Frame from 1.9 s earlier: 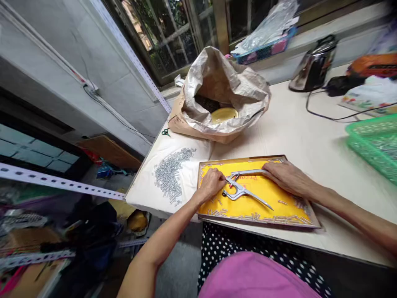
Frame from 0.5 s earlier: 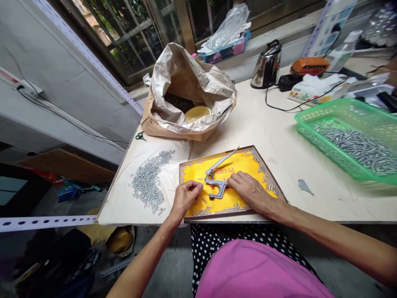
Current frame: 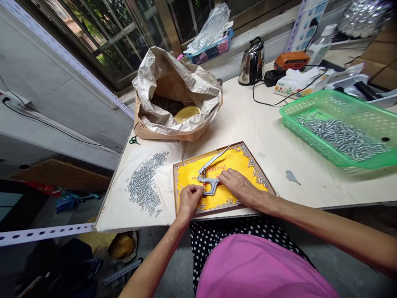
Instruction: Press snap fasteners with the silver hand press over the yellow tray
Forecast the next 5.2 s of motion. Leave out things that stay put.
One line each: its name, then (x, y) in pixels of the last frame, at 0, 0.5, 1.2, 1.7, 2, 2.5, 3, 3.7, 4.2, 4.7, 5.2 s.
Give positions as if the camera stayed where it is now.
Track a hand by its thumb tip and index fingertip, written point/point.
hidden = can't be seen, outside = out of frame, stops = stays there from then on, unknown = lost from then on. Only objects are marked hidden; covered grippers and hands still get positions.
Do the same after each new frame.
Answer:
left hand: (203, 187)/(204, 191) (204, 187)/(203, 191) (205, 183)/(202, 189) (207, 188)/(204, 192) (208, 189)/(205, 193) (204, 190)/(204, 194) (225, 184)/(223, 167) (223, 183)/(224, 174) (186, 179)/(188, 178) (155, 183)/(156, 186) (176, 179)/(175, 176)
right hand: (222, 183)/(221, 184) (221, 182)/(220, 184) (222, 182)/(220, 183) (222, 183)/(221, 184) (224, 188)/(215, 163) (223, 182)/(220, 162) (225, 187)/(225, 168) (225, 180)/(225, 167) (227, 163)/(227, 167) (227, 163)/(225, 167) (218, 190)/(219, 187)

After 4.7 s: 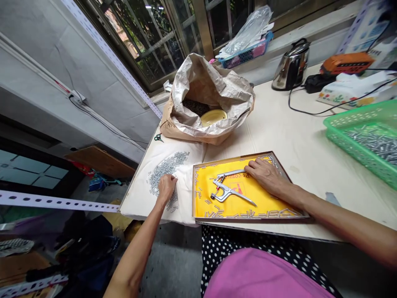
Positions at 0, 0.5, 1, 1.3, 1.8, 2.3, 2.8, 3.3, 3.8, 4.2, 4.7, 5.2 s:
silver hand press pliers: (228, 188) (230, 188) (241, 184) (241, 183) (242, 184) (241, 184) (241, 184) (246, 181) (248, 185) (239, 186) (233, 187) (233, 187)
small metal fastener pin: hidden (197, 176) (230, 190) (231, 191) (234, 192) (234, 193) (233, 192) hidden hidden hidden hidden hidden
left hand: (176, 179)/(175, 182) (197, 178)/(196, 176) (232, 188)/(229, 190) (232, 189)/(227, 195) (239, 192)/(227, 198) (242, 193)/(228, 198) (236, 191)/(227, 199) (255, 187)/(252, 171) (255, 184)/(250, 185) (263, 204)/(258, 203) (174, 181)/(177, 182) (172, 181)/(172, 186)
right hand: (252, 171)/(249, 175) (240, 197)/(241, 195) (256, 187)/(256, 189) (258, 187)/(256, 189) (258, 188)/(255, 190) (254, 189)/(245, 164) (254, 188)/(251, 172) (257, 191)/(255, 171) (255, 183)/(256, 184) (254, 171)/(254, 172) (252, 170)/(251, 175) (246, 179)/(248, 180)

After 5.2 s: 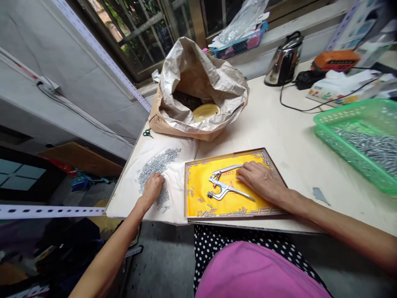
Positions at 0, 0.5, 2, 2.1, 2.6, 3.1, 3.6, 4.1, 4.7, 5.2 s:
silver hand press pliers: (226, 185) (227, 181) (228, 185) (229, 185) (229, 185) (232, 185) (237, 184) (225, 184) (223, 189) (223, 190)
small metal fastener pin: hidden (198, 185) (218, 193) (218, 194) (220, 194) hidden hidden hidden hidden hidden
left hand: (163, 180)/(163, 185) (195, 185)/(197, 185) (221, 193)/(216, 197) (222, 194)/(216, 197) (225, 193)/(215, 198) (237, 194)/(238, 174) (241, 187)/(239, 186) (241, 201)/(242, 202) (161, 179)/(163, 182) (177, 174)/(177, 175)
right hand: (239, 176)/(241, 177) (244, 187)/(241, 191) (245, 192)/(240, 192) (243, 192)/(240, 189) (240, 192)/(236, 168) (241, 192)/(237, 174) (243, 187)/(244, 185) (243, 172)/(245, 174) (244, 173)/(245, 176) (227, 199)/(231, 197)

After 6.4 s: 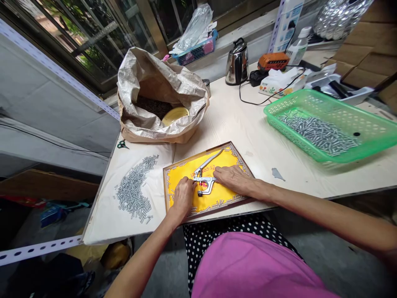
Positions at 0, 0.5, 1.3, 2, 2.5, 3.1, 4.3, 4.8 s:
silver hand press pliers: (208, 178) (208, 178) (207, 179) (207, 179) (208, 179) (208, 178) (205, 180) (203, 185)
small metal fastener pin: (194, 183) (195, 189) (198, 190) (200, 189) (200, 189) hidden hidden hidden
left hand: (194, 183)/(195, 188) (197, 186)/(192, 189) (200, 189)/(196, 190) (203, 188)/(200, 191) (204, 188)/(200, 192) (206, 183)/(202, 178) (217, 190)/(221, 189) (141, 189)/(145, 191)
right hand: (218, 179)/(218, 179) (219, 179)/(218, 181) (218, 182)/(216, 184) (217, 179)/(216, 180) (217, 182)/(209, 161) (216, 181)/(209, 165) (215, 162)/(216, 164) (210, 189)/(212, 188)

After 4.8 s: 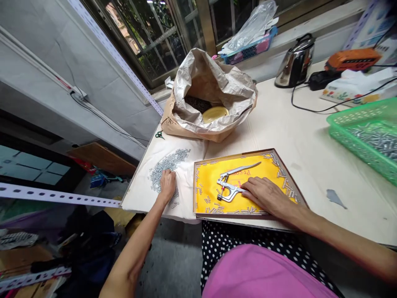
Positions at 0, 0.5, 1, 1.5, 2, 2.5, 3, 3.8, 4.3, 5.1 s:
silver hand press pliers: (234, 185) (236, 185) (239, 181) (239, 183) (239, 184) (239, 184) (240, 184) (245, 184) (235, 185) (232, 189)
left hand: (172, 175)/(175, 178) (178, 171)/(179, 173) (230, 192)/(232, 192) (230, 188)/(228, 193) (228, 193)/(224, 199) (231, 193)/(226, 198) (239, 191)/(235, 183) (246, 188)/(247, 185) (253, 201)/(252, 205) (177, 168)/(178, 171)
right hand: (242, 192)/(244, 192) (250, 190)/(245, 193) (253, 186)/(252, 191) (252, 190)/(249, 192) (248, 194)/(245, 178) (248, 191)/(243, 166) (249, 191)/(243, 171) (251, 186)/(252, 183) (251, 169)/(251, 173) (245, 195)/(249, 198)

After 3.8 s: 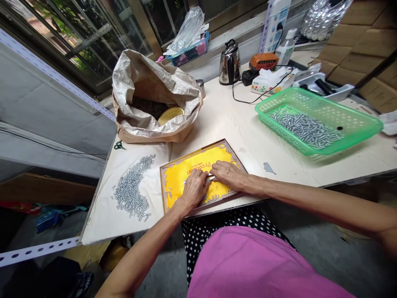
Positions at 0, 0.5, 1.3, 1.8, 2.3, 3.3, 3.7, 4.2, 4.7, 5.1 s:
silver hand press pliers: (208, 177) (199, 181) (198, 185) (199, 180) (202, 179) (204, 177) (206, 174) (210, 169) (203, 167) (202, 173)
small metal fastener pin: hidden hidden hidden (160, 178) (195, 186) (197, 187) hidden hidden hidden hidden
left hand: (208, 181)/(209, 178) (215, 191)/(215, 194) (142, 180)/(145, 182) (160, 179)/(160, 179) (194, 185)/(193, 191) (196, 186)/(195, 191) (213, 180)/(211, 164) (216, 171)/(214, 167) (211, 174)/(213, 170) (198, 181)/(192, 188)
right hand: (212, 177)/(213, 175) (210, 163)/(211, 165) (209, 188)/(212, 189) (215, 183)/(212, 187) (218, 180)/(216, 183) (216, 179)/(210, 163) (218, 179)/(211, 161) (217, 172)/(217, 165) (216, 170)/(213, 166) (216, 171)/(215, 171)

